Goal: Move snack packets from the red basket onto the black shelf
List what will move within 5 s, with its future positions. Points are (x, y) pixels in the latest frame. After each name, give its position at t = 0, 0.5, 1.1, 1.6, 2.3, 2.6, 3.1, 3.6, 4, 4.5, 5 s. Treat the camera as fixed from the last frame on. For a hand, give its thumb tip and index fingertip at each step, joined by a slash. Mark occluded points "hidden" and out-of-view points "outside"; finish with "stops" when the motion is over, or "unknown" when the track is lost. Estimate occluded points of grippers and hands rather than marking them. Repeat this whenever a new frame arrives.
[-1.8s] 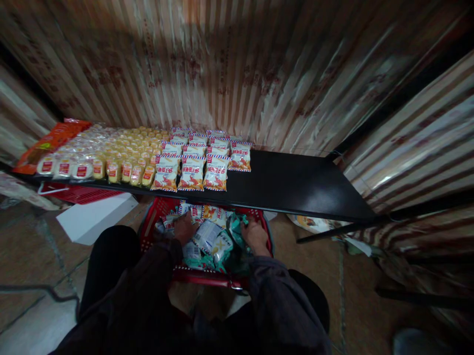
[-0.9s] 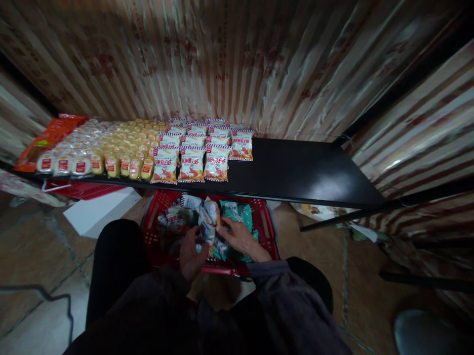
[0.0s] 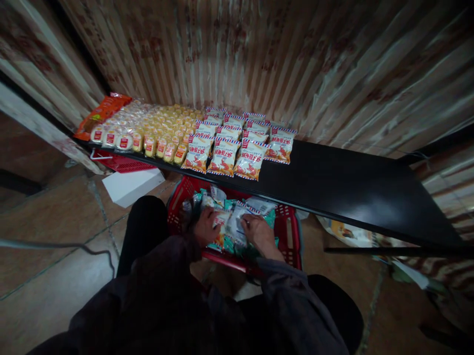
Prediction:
white and orange snack packet with striped edges: (238, 223) (242, 218) (226, 215) (238, 213) (246, 211) (257, 211) (241, 219) (240, 219) (240, 221) (234, 222) (234, 213)
white and orange snack packet with striped edges: (219, 227) (219, 233) (224, 243) hidden hidden hidden hidden hidden hidden hidden hidden
left hand: (217, 226)/(220, 214) (190, 213)/(191, 201) (215, 204)/(223, 201) (239, 223)/(235, 213) (237, 236)/(243, 226) (236, 227)/(234, 215) (242, 222)/(234, 215) (242, 221)/(239, 216) (234, 216)/(235, 215) (221, 216)/(225, 216) (239, 225)/(230, 213)
right hand: (241, 224)/(238, 224) (228, 233)/(223, 229) (244, 215)/(237, 209) (248, 215)/(246, 208) (259, 214)/(250, 207) (274, 208)/(260, 203) (261, 212)/(247, 208) (254, 214)/(244, 214) (253, 214)/(244, 220) (246, 216)/(241, 224) (247, 216)/(241, 215)

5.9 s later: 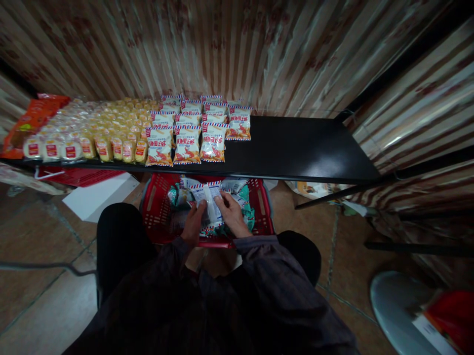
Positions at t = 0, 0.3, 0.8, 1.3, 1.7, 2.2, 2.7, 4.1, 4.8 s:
white and orange snack packet with striped edges: (209, 203) (209, 202) (203, 202) (215, 193) (221, 196) (224, 193) (217, 197) (227, 195) (234, 182)
left hand: (205, 199)/(210, 198) (203, 199)/(207, 198) (200, 200)/(200, 193) (209, 210)/(210, 194) (207, 207)/(207, 194) (210, 202)/(209, 201) (212, 191)/(210, 188) (220, 179)/(222, 184) (227, 163)/(226, 174)
right hand: (216, 198)/(214, 194) (220, 198)/(215, 194) (217, 201)/(211, 195) (215, 202)/(213, 192) (224, 195)/(217, 190) (229, 191)/(223, 187) (222, 196)/(217, 189) (242, 181)/(230, 184) (246, 179)/(237, 185)

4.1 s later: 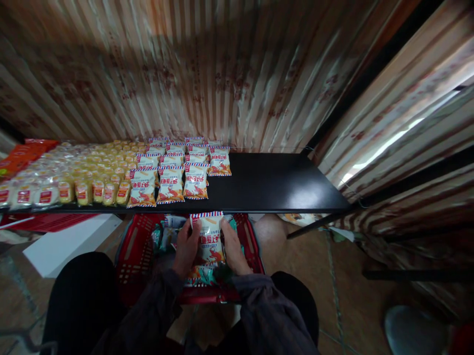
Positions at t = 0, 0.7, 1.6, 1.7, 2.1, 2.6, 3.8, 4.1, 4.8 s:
white and orange snack packet with striped edges: (208, 238) (215, 222) (222, 202) (222, 199) (226, 190) (228, 182) (223, 169) stops
left hand: (200, 220)/(203, 225) (207, 203)/(207, 213) (219, 204)/(216, 198) (220, 202)/(215, 196) (221, 199)/(215, 190) (224, 199)/(221, 185) (224, 195)/(224, 180) stops
right hand: (223, 221)/(212, 224) (226, 219)/(219, 224) (229, 201)/(228, 201) (230, 199)/(228, 198) (234, 193)/(233, 191) (237, 188)/(238, 181) (231, 178)/(232, 170) (230, 175)/(231, 169) (229, 164)/(229, 162)

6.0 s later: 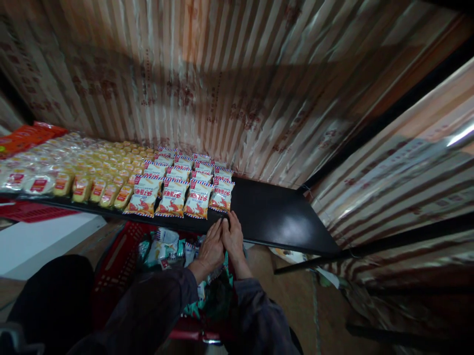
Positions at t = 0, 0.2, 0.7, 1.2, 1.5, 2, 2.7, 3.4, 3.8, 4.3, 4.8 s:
white and orange snack packet with striped edges: hidden hidden (191, 267) (193, 272) (197, 269) (189, 273) (189, 277) (193, 276) (198, 274) (185, 261) (187, 260)
left hand: (223, 242)/(227, 223) (218, 256)/(223, 234) (185, 272)/(185, 258) (187, 274)/(185, 255) (199, 289)/(190, 259) (187, 274)/(184, 254) (186, 264)/(186, 261) (185, 265)/(189, 269) (190, 272)/(190, 277) (180, 260)/(183, 262) (178, 261)/(183, 264)
right hand: (226, 219)/(227, 212) (221, 232)/(220, 224) (200, 264)/(201, 251) (202, 260)/(199, 256) unknown

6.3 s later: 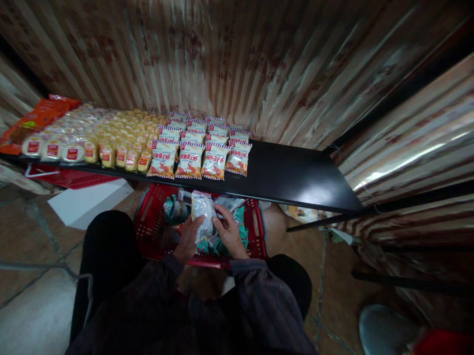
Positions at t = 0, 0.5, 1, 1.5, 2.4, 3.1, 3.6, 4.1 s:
white and orange snack packet with striped edges: (203, 215) (203, 216) (202, 217) (208, 216) (215, 213) (220, 213) (225, 214) (230, 214)
left hand: (206, 217)/(206, 210) (200, 218)/(203, 211) (198, 220)/(202, 213) (201, 213)/(208, 210) (215, 213)/(209, 206) (215, 209)/(214, 210) (223, 211)/(220, 207) (224, 212)/(225, 208)
right hand: (214, 219)/(213, 207) (214, 218)/(214, 208) (216, 218)/(215, 213) (217, 218)/(215, 212) (223, 215)/(217, 207) (230, 213)/(223, 219) (237, 208)/(228, 213) unknown

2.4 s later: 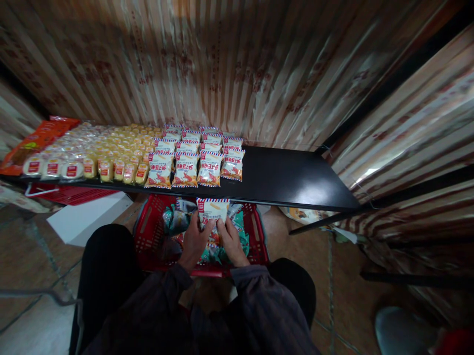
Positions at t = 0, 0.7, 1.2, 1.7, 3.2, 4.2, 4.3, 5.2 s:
white and orange snack packet with striped edges: (213, 220) (217, 220) (222, 220) (227, 219) (240, 195) (244, 178) (243, 177) (238, 173)
left hand: (212, 220)/(206, 213) (212, 216)/(211, 217) (219, 217)/(217, 213) (221, 218)/(222, 214) (226, 199)/(226, 196) (229, 196)/(228, 186) (228, 196)/(227, 185) (228, 195)/(232, 187)
right hand: (219, 221)/(214, 214) (227, 219)/(221, 225) (233, 213)/(225, 219) unknown

